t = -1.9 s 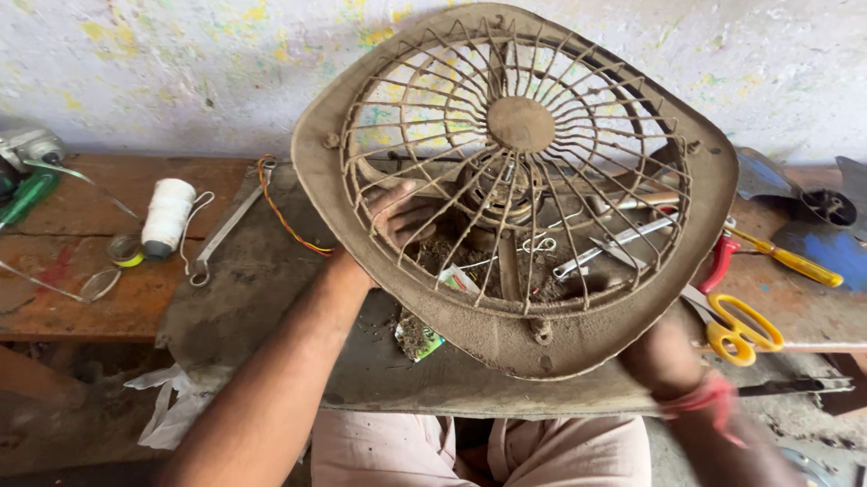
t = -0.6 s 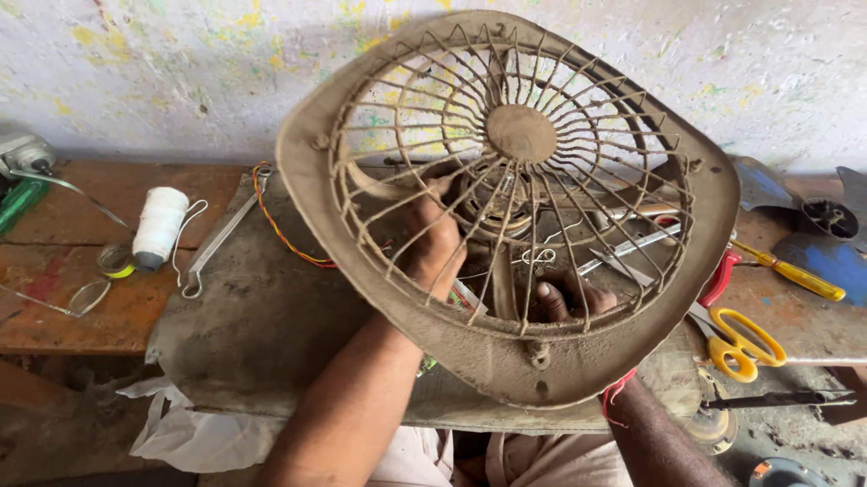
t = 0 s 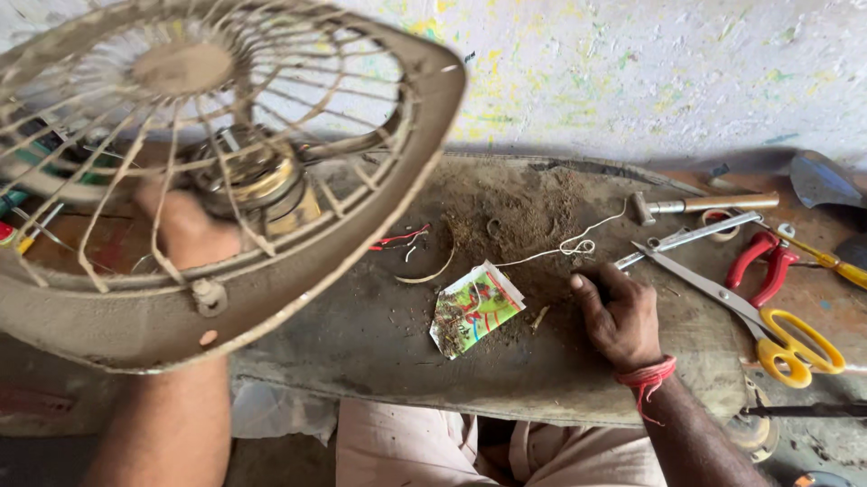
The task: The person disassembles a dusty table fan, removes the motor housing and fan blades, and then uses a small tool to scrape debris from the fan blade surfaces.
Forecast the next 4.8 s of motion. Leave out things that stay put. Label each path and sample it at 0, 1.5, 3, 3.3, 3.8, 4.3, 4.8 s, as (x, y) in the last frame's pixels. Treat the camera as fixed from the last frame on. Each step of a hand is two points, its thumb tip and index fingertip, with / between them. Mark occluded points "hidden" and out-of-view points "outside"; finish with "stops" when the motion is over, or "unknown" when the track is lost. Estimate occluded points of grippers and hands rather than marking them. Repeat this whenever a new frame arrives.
dusty fan housing with wire grille and motor: (217, 169) (191, 166) (213, 165) stops
blue three-blade fan propeller: (843, 216) (843, 216) (510, 165) (517, 187) (506, 186) (502, 192) (518, 193)
yellow-handled screwdriver: (826, 260) (826, 260) (826, 260) (826, 260) (785, 235) (745, 213) (708, 191)
left hand: (158, 164)/(197, 140) (140, 165)/(173, 138) (498, 165)/(512, 153) (498, 176)/(513, 172) (498, 181)/(516, 180) (497, 180)/(509, 191) (505, 183)/(516, 193)
right hand: (575, 276)/(581, 275) (669, 246)/(675, 235) (596, 231)/(605, 214) (716, 236)/(705, 211) (779, 230)/(785, 220) (798, 225)/(799, 196) (597, 206)/(578, 194)

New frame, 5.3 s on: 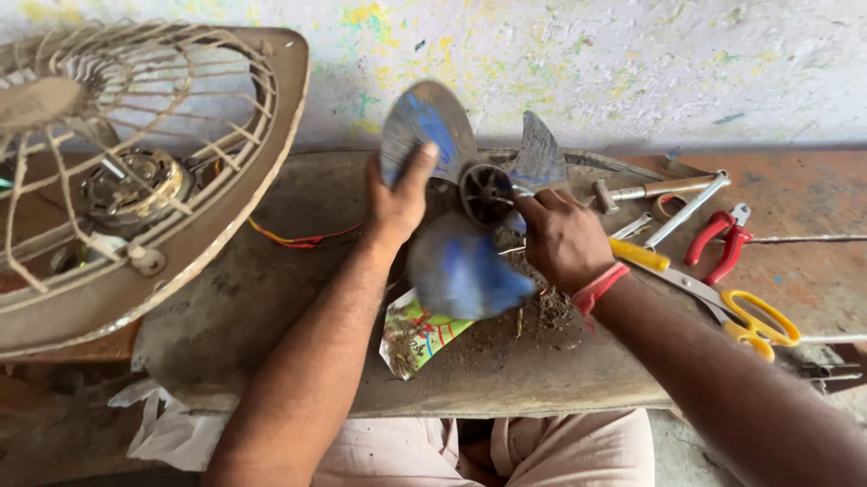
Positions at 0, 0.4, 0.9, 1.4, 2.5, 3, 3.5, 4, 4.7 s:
blue three-blade fan propeller: (481, 198) (467, 216) (458, 226) (459, 222) (465, 222) (457, 230) (464, 229) (459, 222) (457, 232)
yellow-handled scissors: (721, 300) (721, 300) (721, 300) (721, 300) (754, 276) (630, 254) (637, 259) (636, 238) (625, 254)
yellow-handled screwdriver: (620, 248) (642, 254) (624, 239) (624, 221) (729, 217) stops
left hand: (424, 142)/(419, 136) (398, 129)/(364, 121) (471, 232)/(471, 202) (471, 248)/(475, 203) (475, 252)/(496, 196) (473, 249)/(488, 218) stops
right hand: (534, 220)/(517, 200) (566, 210)/(555, 204) (558, 205)/(548, 198) (547, 197)/(542, 193) (649, 222)/(647, 209) (547, 203)/(547, 201) (547, 214)/(549, 212) (545, 205)/(544, 203) (535, 212)/(535, 212)

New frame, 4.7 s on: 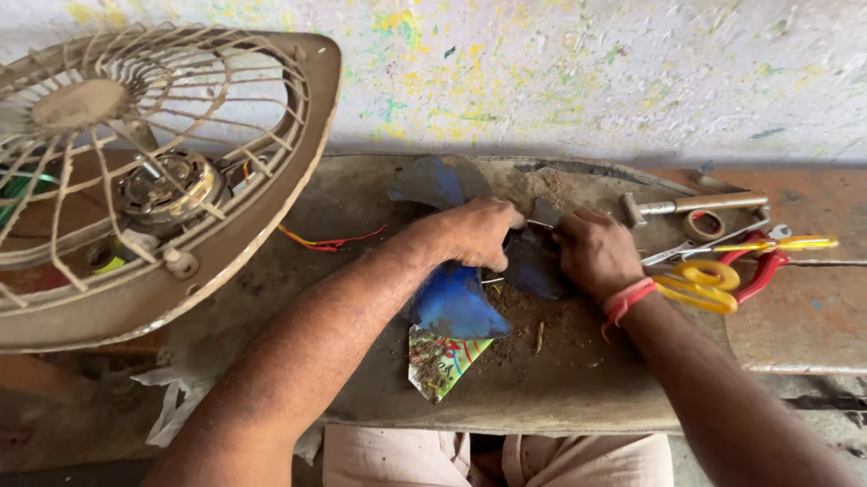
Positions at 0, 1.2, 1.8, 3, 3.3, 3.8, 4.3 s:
yellow-handled scissors: (661, 276) (677, 296) (679, 316) (651, 309) (670, 294) (658, 307) (677, 294)
left hand: (498, 261)/(518, 228) (499, 262)/(520, 223) (498, 262)/(520, 218) (500, 263)/(522, 219) (507, 234)/(520, 220) stops
right hand: (565, 226)/(564, 227) (578, 242)/(580, 243) (579, 271)/(578, 269) (539, 292)/(538, 277) (554, 268)/(549, 252) (539, 278)/(536, 261) (549, 280)/(544, 260)

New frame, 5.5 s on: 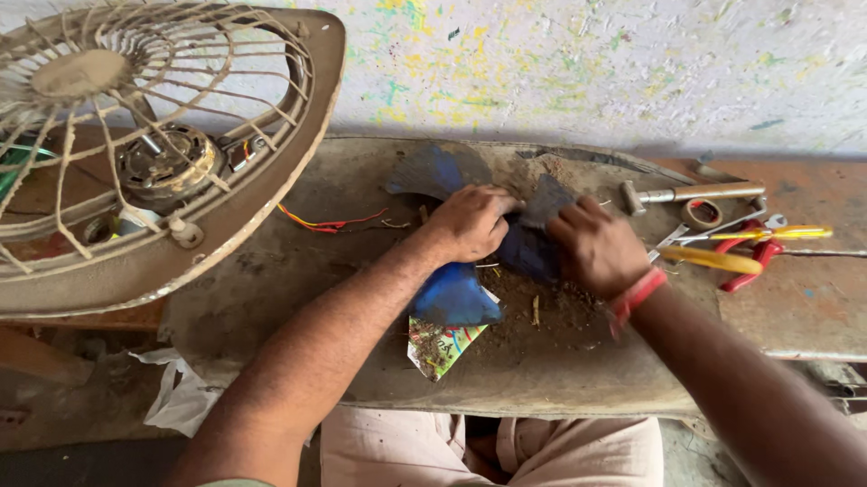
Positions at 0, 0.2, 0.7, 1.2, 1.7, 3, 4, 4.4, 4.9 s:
yellow-handled scissors: (667, 252) (672, 264) (682, 259) (664, 241) (692, 266) (666, 255) (665, 262) (659, 276) (646, 287)
left hand: (505, 223)/(518, 208) (506, 220)/(521, 206) (508, 222)/(522, 208) (506, 222)/(521, 206) (506, 220)/(521, 206) (524, 241)/(518, 220) (523, 237)/(517, 214) (520, 236)/(518, 204) (521, 236)/(534, 174)
right hand: (568, 253)/(557, 231) (567, 264)/(547, 238) (561, 259)/(547, 235) (559, 271)/(538, 254) (582, 283)/(567, 270) (570, 214)/(566, 205) (568, 214)/(566, 211) (560, 224)/(558, 217) (553, 225)/(552, 217)

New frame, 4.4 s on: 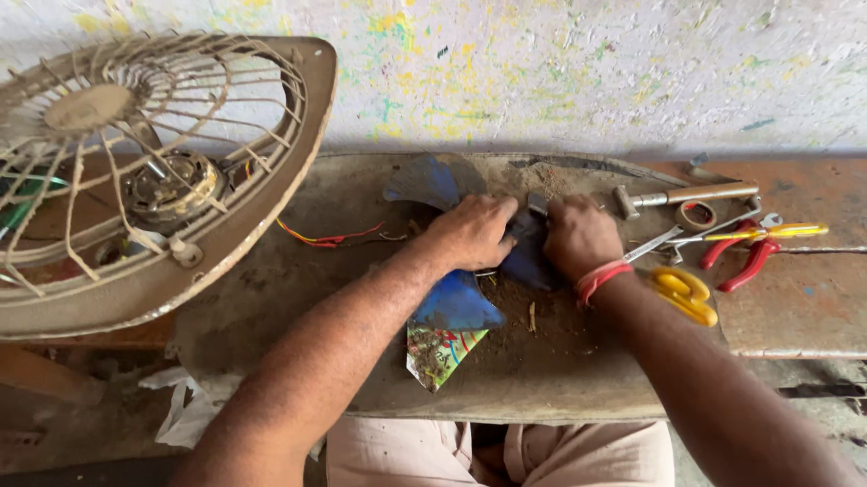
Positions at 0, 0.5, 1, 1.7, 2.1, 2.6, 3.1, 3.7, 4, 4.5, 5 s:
yellow-handled scissors: (650, 277) (638, 289) (648, 277) (660, 282) (664, 270) (663, 286) (669, 278) (694, 295) (695, 302) (687, 289) (662, 302)
left hand: (511, 242)/(508, 211) (512, 242)/(522, 180) (510, 244)/(521, 172) (514, 243)/(513, 207) (513, 243)/(509, 219) stops
right hand: (551, 228)/(548, 222) (544, 230)/(543, 221) (544, 228)/(546, 222) (562, 227)/(564, 223) (569, 228)/(567, 223) (563, 235)/(559, 227) (565, 235)/(561, 227) (581, 250)/(581, 245) (588, 265)/(585, 256) (581, 252)/(577, 244) (565, 265)/(556, 250)

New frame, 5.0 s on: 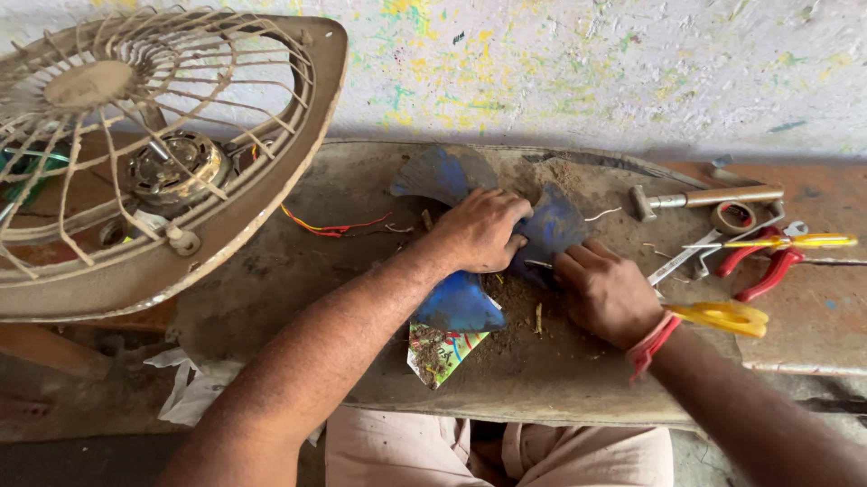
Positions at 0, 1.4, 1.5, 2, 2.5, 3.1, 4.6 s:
blue three-blade fan propeller: (485, 235) (485, 235) (485, 232) (490, 235) (496, 226) (477, 188) (483, 226)
yellow-handled scissors: (677, 310) (666, 270) (670, 259) (679, 269) (718, 286) (739, 271) (656, 244)
left hand: (521, 245)/(521, 214) (517, 243)/(529, 161) (518, 243)/(529, 160) (525, 243)/(542, 160) (517, 244)/(466, 196) (485, 215)/(464, 130) (532, 223)/(505, 175)
right hand: (576, 267)/(568, 252) (561, 215)/(553, 212) (564, 219)/(555, 213) (565, 223)/(562, 224) (637, 197)/(643, 198) (608, 199)/(649, 210) (575, 185)/(569, 178)

